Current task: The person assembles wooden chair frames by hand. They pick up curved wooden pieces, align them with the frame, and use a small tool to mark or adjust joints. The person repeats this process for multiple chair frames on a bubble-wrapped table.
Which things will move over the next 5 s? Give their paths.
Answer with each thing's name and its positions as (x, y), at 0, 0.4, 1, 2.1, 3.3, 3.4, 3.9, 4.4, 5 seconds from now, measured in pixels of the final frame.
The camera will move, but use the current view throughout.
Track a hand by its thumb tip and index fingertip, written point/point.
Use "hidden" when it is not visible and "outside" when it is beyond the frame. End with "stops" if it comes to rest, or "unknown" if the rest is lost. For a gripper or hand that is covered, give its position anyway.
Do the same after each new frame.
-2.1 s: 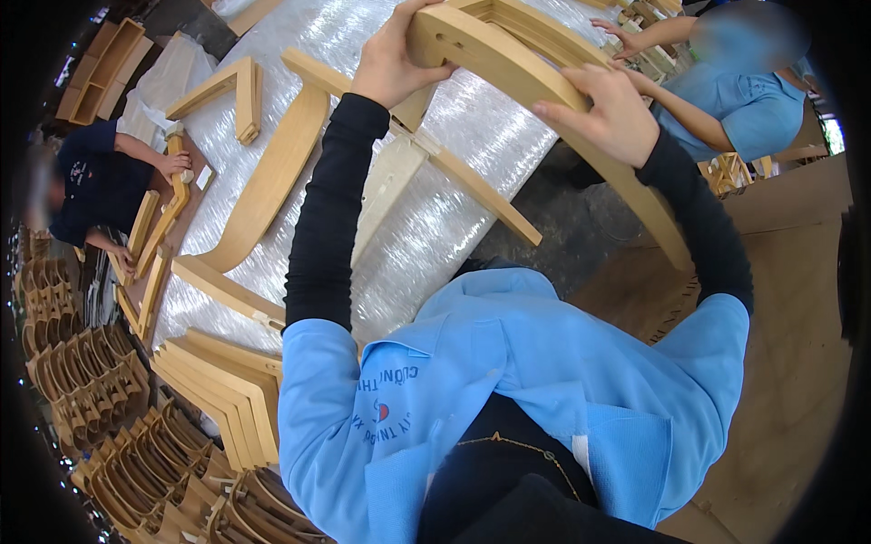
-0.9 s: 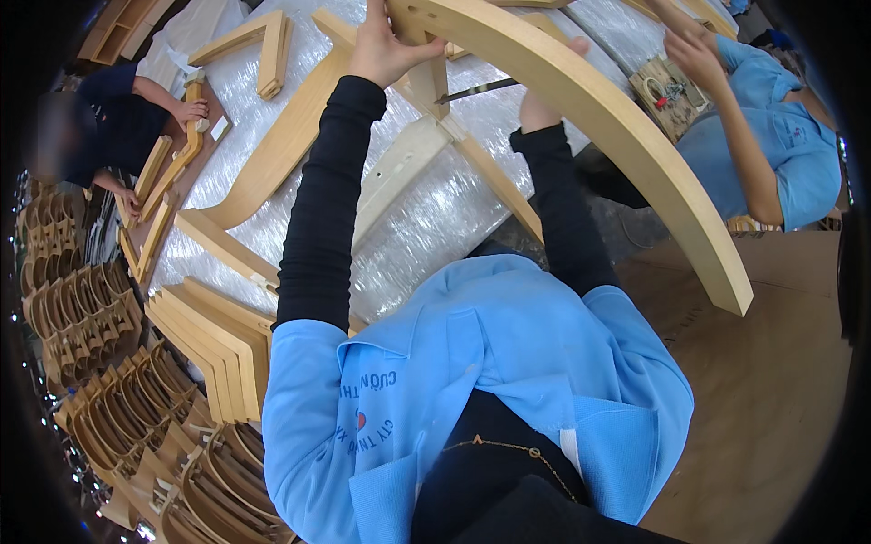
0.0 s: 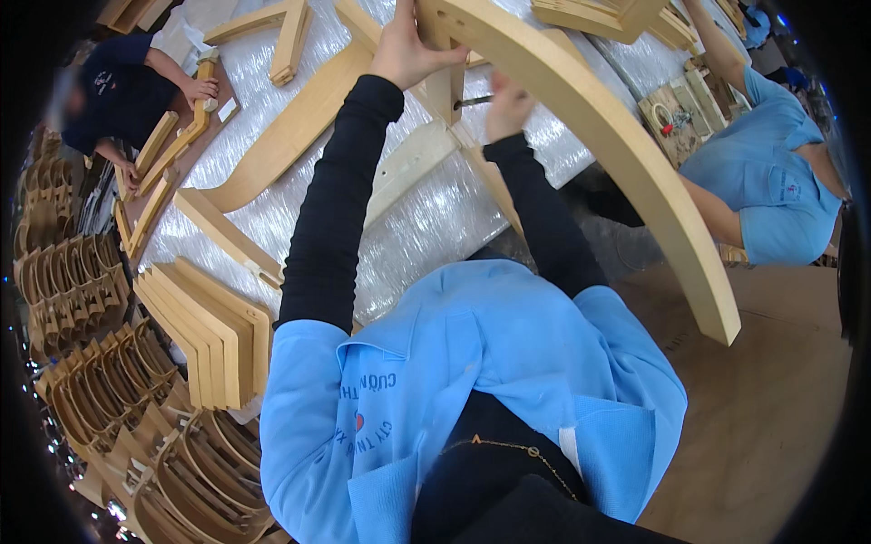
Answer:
thin dark hand tool: (479, 99) (740, 252) hidden hidden (528, 137) (519, 137) (465, 151) (470, 184) (452, 215)
L-shaped wooden chair leg: (572, 88) (584, 101) (597, 76) outside outside stops
L-shaped wooden chair leg: (234, 298) (234, 298) (234, 298) hidden (239, 307) (234, 309) (252, 303) (186, 374) (218, 422)
left hand: (458, 52)/outside (523, 24)/outside (551, 42)/outside (260, 227)/(255, 210) (280, 320)/(265, 331) (281, 311)/(259, 322) (282, 293)/(270, 313) (189, 384)/(187, 346) (185, 377)/(180, 404)
right hand: (535, 64)/(507, 74) (768, 246)/(720, 224) (606, 161)/(629, 151) (583, 52)/(598, 38) (493, 95)/(488, 91) (480, 108)/(474, 103) (446, 158)/(440, 148) (432, 153)/(422, 142) (414, 188)/(398, 183)

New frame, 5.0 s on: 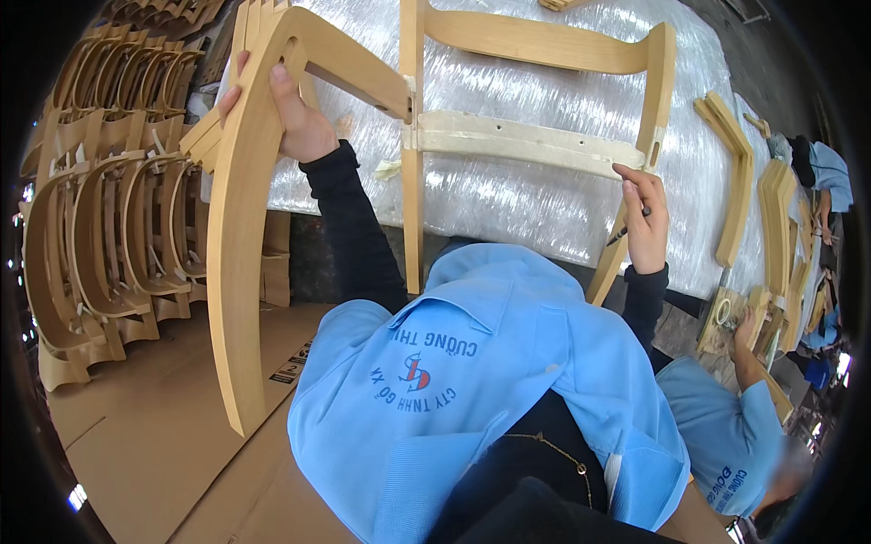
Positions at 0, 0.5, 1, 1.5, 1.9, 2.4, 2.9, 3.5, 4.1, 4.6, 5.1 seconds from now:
thin dark hand tool: (627, 228) (627, 231) (630, 220) (492, 149) (394, 113) hidden hidden (378, 41) (729, 255) hidden hidden
L-shaped wooden chair leg: (248, 150) (262, 144) (254, 149) (293, 191) (299, 228) (292, 237) (313, 184) (300, 26) (730, 162) (759, 228) (753, 185)
left hand: (279, 71)/(228, 91) (293, 72)/(256, 85) (291, 64)/(249, 76) (372, 67)/(307, 52) (377, 78)/(314, 55) (356, 93)/(304, 61) (374, 73)/(332, 40) outside (692, 51)/(722, 64) (733, 220)/(750, 236) (513, 76)/(528, 72)
right hand: (628, 185)/(618, 169) (630, 187)/(621, 172) (625, 179)/(614, 166) (488, 128)/(497, 129) (368, 121)/(390, 108) (363, 137)/(367, 128) (365, 128)/(378, 117) (368, 55)/(407, 35) (729, 257)/(720, 218) (679, 282)/(698, 288) (714, 234)/(724, 245)

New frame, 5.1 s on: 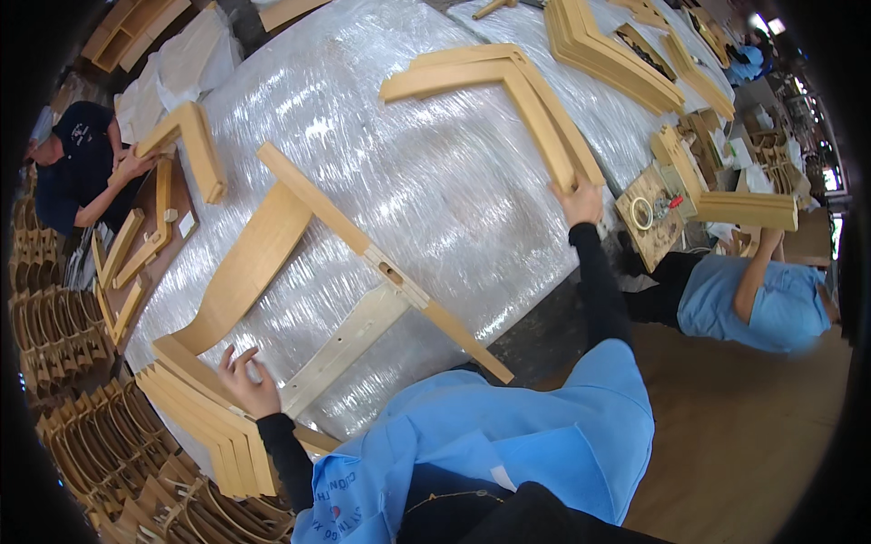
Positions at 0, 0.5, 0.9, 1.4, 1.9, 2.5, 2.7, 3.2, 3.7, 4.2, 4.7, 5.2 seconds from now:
thin dark hand tool: hidden hidden (513, 279) (487, 304) outside hidden hidden hidden hidden hidden (478, 315) (420, 281)
L-shaped wooden chair leg: (527, 102) (532, 72) (537, 79) stops
L-shaped wooden chair leg: hidden (251, 445) (259, 453) (189, 480) outside (548, 329) (562, 313) (562, 328) (553, 345) (585, 320) (558, 310) (558, 313)
left hand: (256, 362)/(256, 351) (243, 414)/(229, 411) (256, 414)/(231, 424) (211, 481)/(193, 474) outside (459, 334)/(498, 294) (449, 306)/(467, 240) (426, 288)/(434, 212) (404, 296)/(398, 221) (390, 256)/(381, 187) (366, 256)/(335, 180) (369, 258)/(339, 181)
right hand: (550, 186)/(572, 177) (563, 142)/(588, 129) (500, 274)/(506, 264) (463, 299)/(465, 287) (378, 535)/outside (525, 390)/(570, 338) (527, 371)/(567, 321) (512, 383)/(567, 350) (488, 392)/(540, 367) (679, 367)/(666, 331) (543, 315)/(529, 308) (404, 274)/(404, 282)

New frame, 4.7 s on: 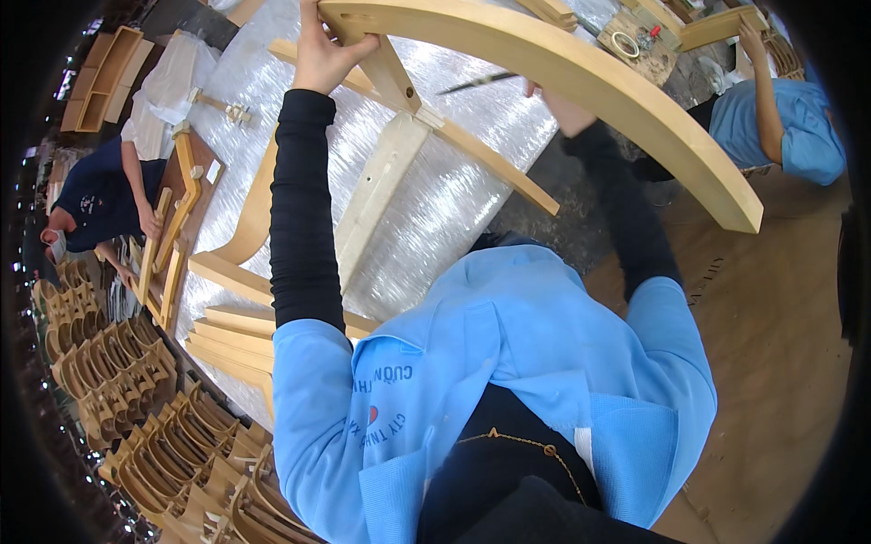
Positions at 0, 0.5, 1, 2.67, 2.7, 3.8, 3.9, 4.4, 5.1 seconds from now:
thin dark hand tool: (479, 82) (422, 74) (683, 24) (596, 82) (587, 72) (471, 26) (472, 24) (533, 35) (495, 68)
L-shaped wooden chair leg: (544, 52) (547, 56) (531, 49) (524, 10) (518, 21) (485, 15) (485, 15) (484, 11) outside
left hand: (365, 43)/outside (367, 42)/outside (409, 5)/outside (422, 47)/(409, 10) (407, 61)/(395, 28) (325, 223)/(316, 211) (324, 222)/(315, 209) (332, 202)/(325, 190) (315, 250)/(308, 241)
right hand: (533, 58)/(522, 66) (404, 65)/(410, 87) (775, 89)/(741, 93) (584, 74)/(595, 80) (576, 70)/(587, 74) (468, 47)/(476, 47) (468, 41)/(477, 42) (515, 31)/(531, 34) (501, 23)/(515, 14)

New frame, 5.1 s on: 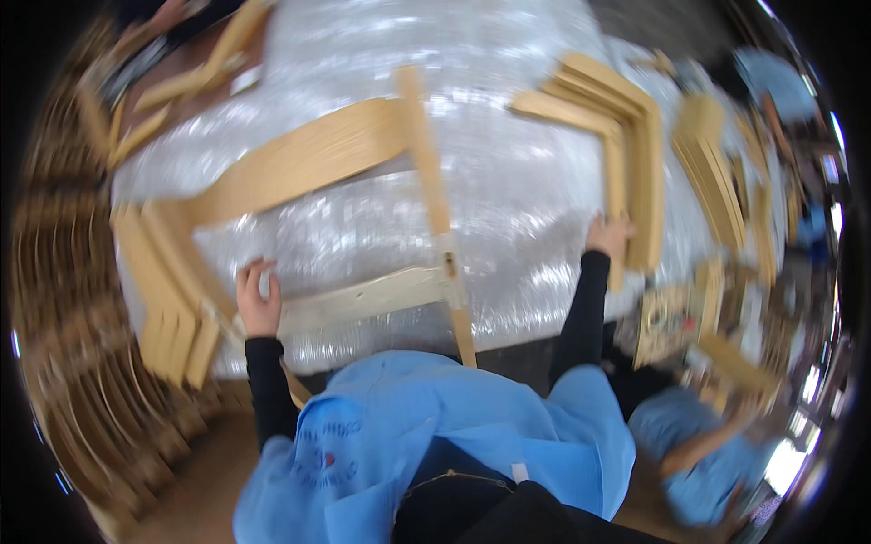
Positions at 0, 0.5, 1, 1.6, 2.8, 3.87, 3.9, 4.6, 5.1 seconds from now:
thin dark hand tool: (550, 266) (507, 262) (511, 305) (342, 411) (359, 393) hidden hidden (217, 445) (512, 432)
L-shaped wooden chair leg: (205, 340) (206, 289) (182, 312) (140, 488) (152, 451) (212, 454) (212, 454) (126, 455) (253, 397)
left hand: (266, 278)/(265, 266) (246, 316)/(209, 317) (203, 318)/(185, 323) (164, 493)/(103, 446) (139, 390)/(124, 403) (173, 390)/(144, 391) (173, 391)/(144, 393) (106, 404)/(97, 418) (196, 315)/(202, 306)
right hand: (600, 212)/(619, 216) (494, 258)/(503, 248) (496, 292)/(504, 282) (293, 377)/(292, 371) (314, 367)/(317, 348) (207, 354)/(203, 337) (207, 352)/(203, 334) (225, 452)/(232, 450) (379, 415)/(417, 389)

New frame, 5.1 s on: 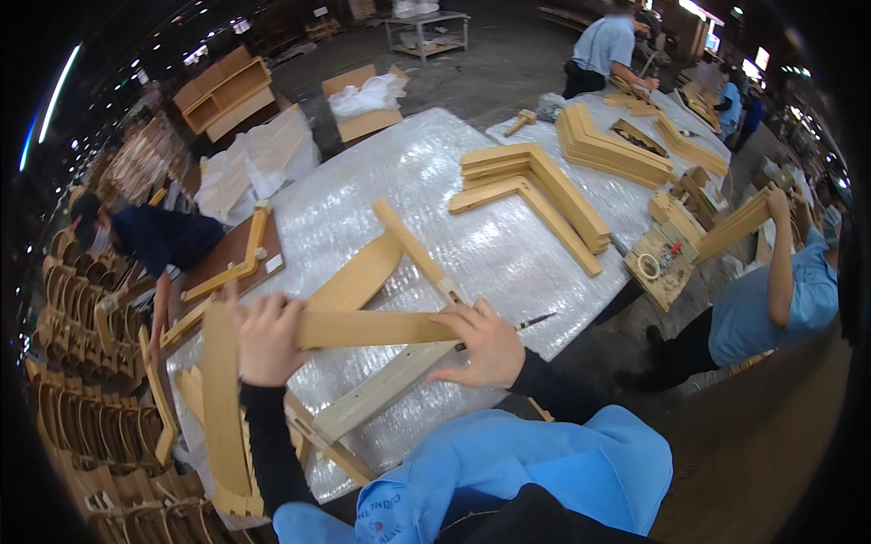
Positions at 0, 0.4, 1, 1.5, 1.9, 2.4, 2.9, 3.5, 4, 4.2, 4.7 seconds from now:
thin dark hand tool: (531, 322) hidden hidden hidden hidden hidden hidden (481, 284) (574, 295) (601, 298) (651, 304)
L-shaped wooden chair leg: (340, 328) (539, 233) (540, 196) stops
L-shaped wooden chair leg: (285, 454) (285, 454) (285, 454) (285, 454) (284, 423) (285, 427) (280, 425) (295, 429) (544, 309) (552, 296) (560, 290)
left hand: (292, 336)/(301, 312) (501, 255)/(525, 237) (320, 351)/(319, 334) (268, 421)/(249, 429) (318, 440)/(288, 430) (307, 439)/(292, 437) (312, 444)/(290, 447) (277, 535)/(246, 482) (502, 284)/(499, 223) (505, 282)/(504, 225) (465, 262)/(451, 223)
right hand: (434, 359)/(449, 324) (560, 299)/(580, 295) (562, 232)/(574, 223) (494, 311)/(499, 308) (464, 329)/(488, 317) (461, 325)/(486, 314) (462, 324)/(487, 312) (411, 384)/(396, 347) (548, 328)/(577, 309) (544, 311)/(577, 293) (627, 252)/(626, 261)

